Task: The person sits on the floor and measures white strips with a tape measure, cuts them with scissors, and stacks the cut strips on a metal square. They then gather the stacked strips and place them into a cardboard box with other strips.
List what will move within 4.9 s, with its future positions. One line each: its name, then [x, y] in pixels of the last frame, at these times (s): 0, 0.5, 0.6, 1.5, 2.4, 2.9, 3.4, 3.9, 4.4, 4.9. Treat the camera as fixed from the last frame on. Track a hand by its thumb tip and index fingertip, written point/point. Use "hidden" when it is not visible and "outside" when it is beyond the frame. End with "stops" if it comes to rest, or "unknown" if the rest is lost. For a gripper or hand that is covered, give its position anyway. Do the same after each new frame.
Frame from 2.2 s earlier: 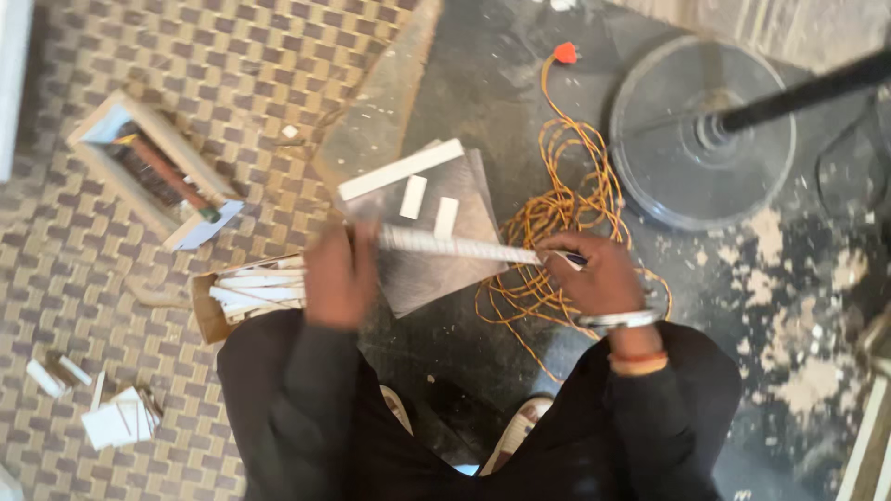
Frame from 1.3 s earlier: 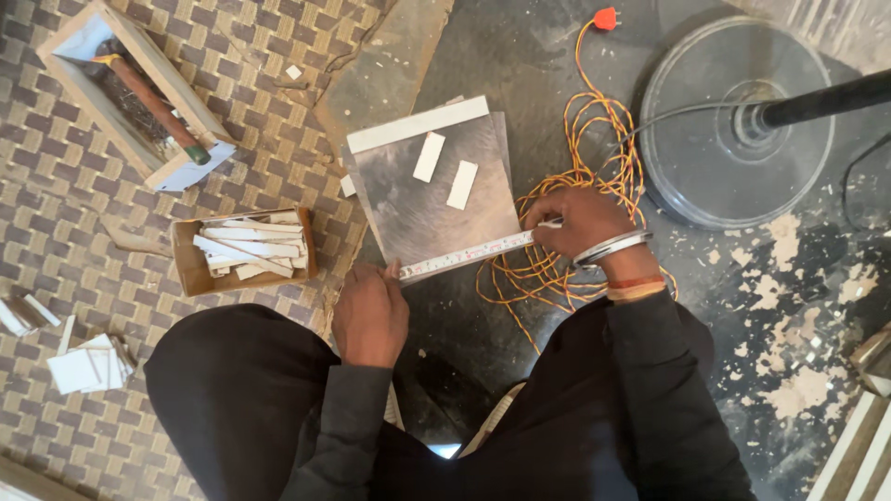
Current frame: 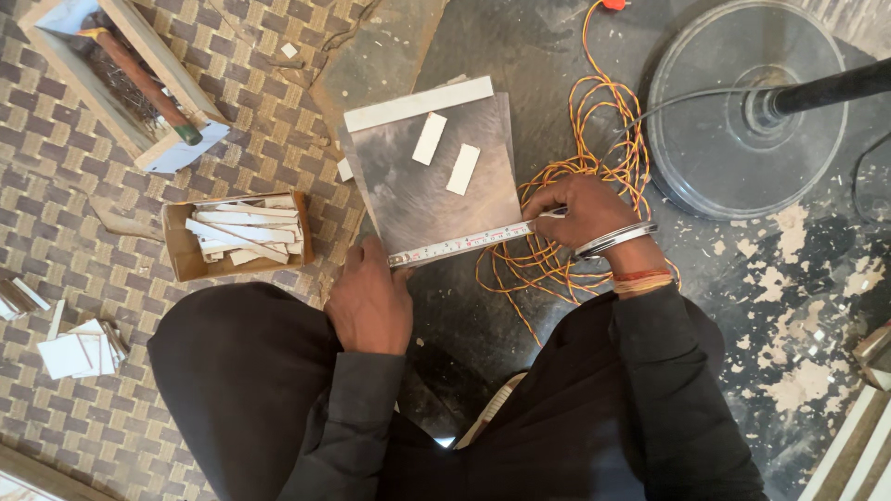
yellow and white tape measure: [543, 220] [543, 221] [544, 221] [543, 223] [544, 234] [562, 224] [581, 219] [568, 219] [563, 221] [561, 220]
left hand: [408, 272]/[380, 255] [407, 270]/[379, 260] [407, 268]/[380, 260] [404, 266]/[376, 255] [397, 248]/[375, 262] [393, 248]/[373, 265] [390, 245]/[370, 263] [378, 249]/[359, 265] [363, 251]/[354, 257] [363, 254]/[353, 257]
right hand: [536, 227]/[530, 219] [536, 229]/[529, 221] [537, 229]/[530, 219] [534, 231]/[526, 221] [532, 219]/[528, 218] [553, 208]/[550, 208] [581, 212]/[574, 203] [564, 213]/[565, 208] [559, 215]/[562, 211] [556, 216]/[560, 211]

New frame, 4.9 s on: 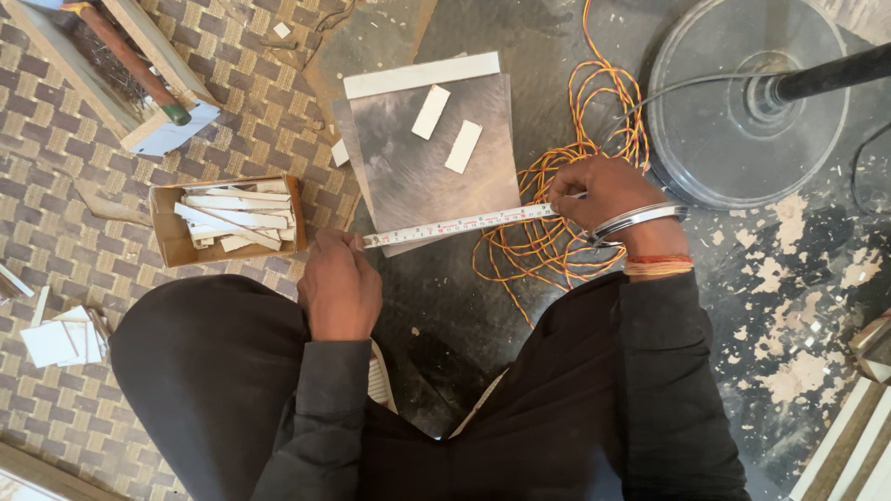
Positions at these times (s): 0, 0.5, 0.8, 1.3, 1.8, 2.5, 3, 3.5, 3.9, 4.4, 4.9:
yellow and white tape measure: [560, 207] [563, 209] [562, 209] [562, 207] [560, 206] [565, 228] [517, 278] [510, 285] [504, 283] [508, 282] [507, 290]
long white strip: [422, 75] [422, 75] [422, 75] [422, 75] [422, 75] [422, 75] [422, 75] [407, 78] [410, 81] [396, 78] [390, 86]
left hand: [357, 240]/[348, 243] [360, 245]/[350, 243] [363, 242]/[350, 241] [362, 238]/[348, 241] [360, 238]/[346, 241] [355, 230]/[340, 230] [440, 37]/[430, 23] [454, 68]/[461, 33] [432, 65]/[423, 56] [431, 76]/[413, 57] [462, 89]/[464, 25]
right hand: [555, 204]/[559, 199] [558, 206]/[560, 201] [560, 204]/[560, 200] [555, 203]/[557, 198] [555, 204]/[557, 201] [556, 220]/[558, 215] [514, 248]/[513, 255] [514, 252]/[506, 261] [506, 250]/[504, 266] stops

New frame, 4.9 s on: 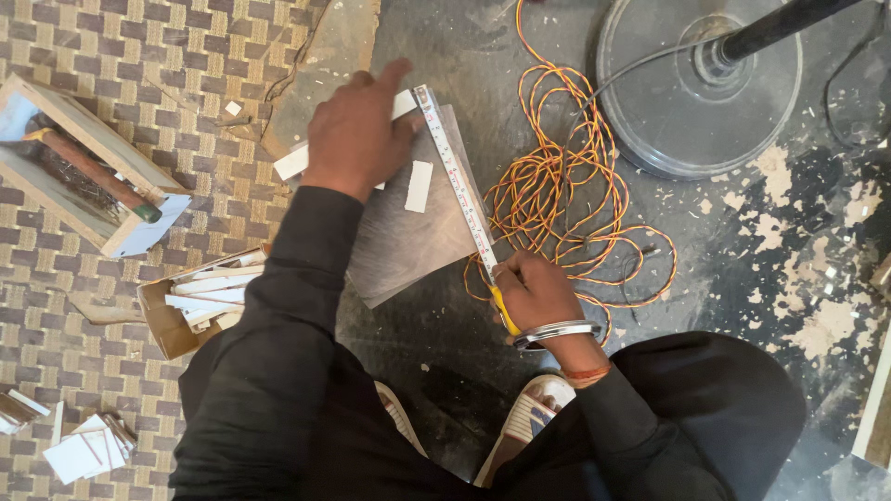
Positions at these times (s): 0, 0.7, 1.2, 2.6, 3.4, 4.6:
yellow and white tape measure: [505, 308] [509, 310] [507, 305] [536, 248] [453, 268] [481, 267]
long white strip: [345, 135] [345, 135] [345, 135] [362, 128] [405, 119] [428, 146]
short white strip: [418, 186] [418, 186] [418, 186] [418, 186] [418, 195] [466, 236]
left hand: [415, 124]/[402, 64] [426, 131]/[416, 86] [429, 133]/[418, 87] [366, 142]/[341, 113] [368, 121]/[397, 104] [424, 134]/[394, 68]
right hand: [497, 268]/[497, 285] [497, 270]/[498, 285] [499, 270]/[497, 281] [506, 240]/[527, 204] [434, 268]/[417, 220] [450, 263]/[473, 230]

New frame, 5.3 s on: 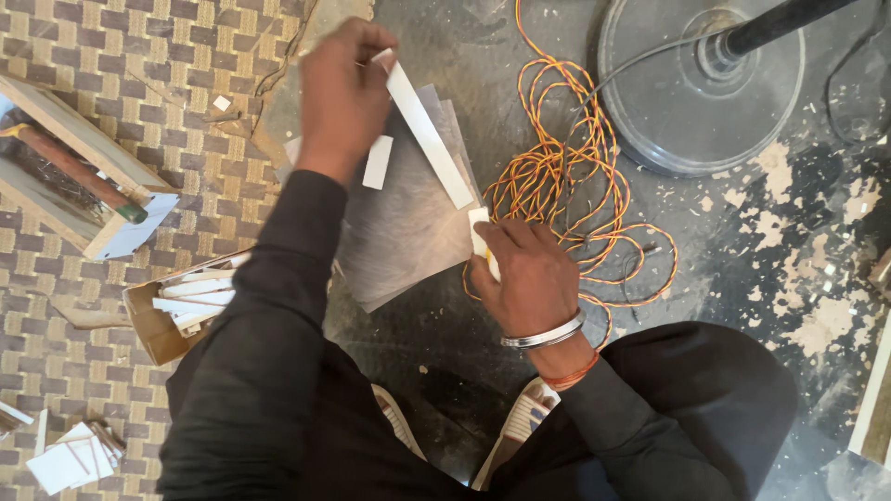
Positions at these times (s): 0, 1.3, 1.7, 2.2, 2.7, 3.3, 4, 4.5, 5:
yellow and white tape measure: [493, 264] [502, 255] [503, 252] [498, 250] [500, 250] stops
long white strip: [425, 129] [443, 160] [454, 176] [448, 174] [452, 173] [456, 175] [459, 174] [461, 171] [456, 176]
left hand: [390, 52]/[389, 38] [413, 75]/[409, 72] [417, 88]/[421, 87] [392, 89]/[409, 89] [400, 101]/[418, 93] [405, 109]/[423, 91] [402, 123]/[429, 92] [405, 118]/[433, 93] [350, 85]/[314, 49]

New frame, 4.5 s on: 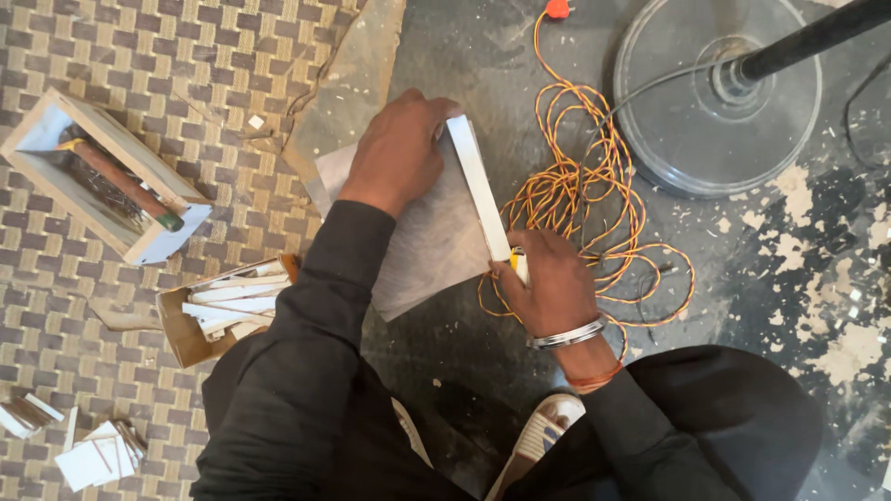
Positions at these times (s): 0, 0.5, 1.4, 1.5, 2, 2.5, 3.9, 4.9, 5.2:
yellow and white tape measure: [519, 263] [521, 264] [535, 237] [537, 240] [556, 238] [547, 243] [551, 248] [530, 241] [526, 241]
long white strip: [479, 188] [473, 192] [486, 194] [491, 195] [509, 197] [500, 204] [478, 197] [467, 191] [466, 189]
stack of square metal sheets: [416, 216] [416, 216] [423, 206] [427, 204] [444, 203] [440, 206] [431, 204] [426, 200] [424, 194]
left hand: [427, 137]/[453, 113] [376, 106]/[344, 73] [389, 211]/[344, 186] [390, 211]/[344, 185] [406, 225]/[355, 199] [400, 223]/[350, 207] [439, 294]/[360, 224] [435, 300]/[354, 236] [400, 291]/[352, 232]
right hand: [497, 266]/[510, 241] [498, 266]/[510, 241] [518, 215]/[499, 193] [520, 214]/[503, 188] [537, 218]/[506, 188] [521, 224]/[495, 200] [538, 270]/[526, 218] [511, 260]/[522, 190] [506, 255]/[522, 224]

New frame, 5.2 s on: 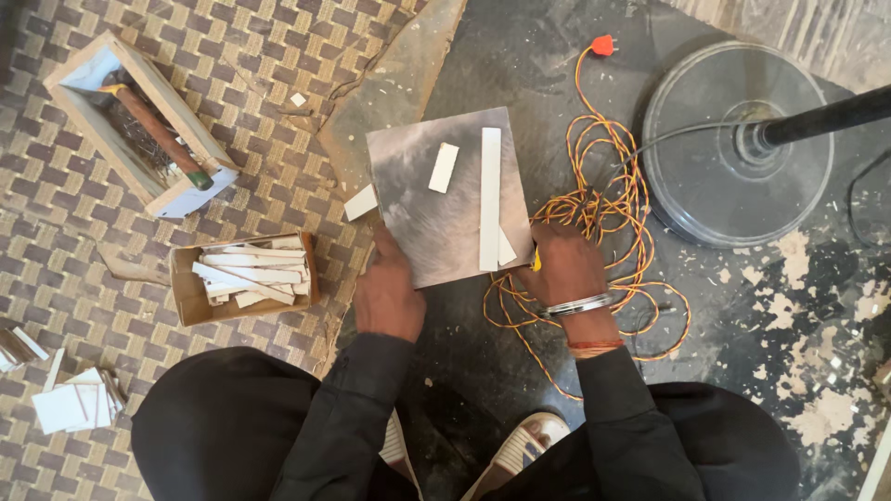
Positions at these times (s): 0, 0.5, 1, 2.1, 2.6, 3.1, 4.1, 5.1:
yellow and white tape measure: [536, 259] [542, 257] [532, 255] [540, 247] [544, 242] [639, 243] [508, 337] [508, 337]
stack of square metal sheets: [451, 196] [450, 196] [449, 193] [454, 187] [458, 184] [454, 186] [454, 186] [461, 167]
left hand: [407, 288]/[372, 222] [405, 290]/[366, 219] [406, 285]/[360, 206] [401, 277]/[382, 219] [406, 282]/[393, 232] [249, 328]/[191, 231] [436, 275]/[391, 201] [388, 227]/[385, 204]
right hand: [514, 269]/[534, 243] [523, 266]/[532, 233] [514, 260]/[528, 209] [519, 259]/[536, 223] [516, 250]/[540, 228] [609, 268]/[607, 195] [548, 272]/[575, 218] [543, 182]/[515, 172]

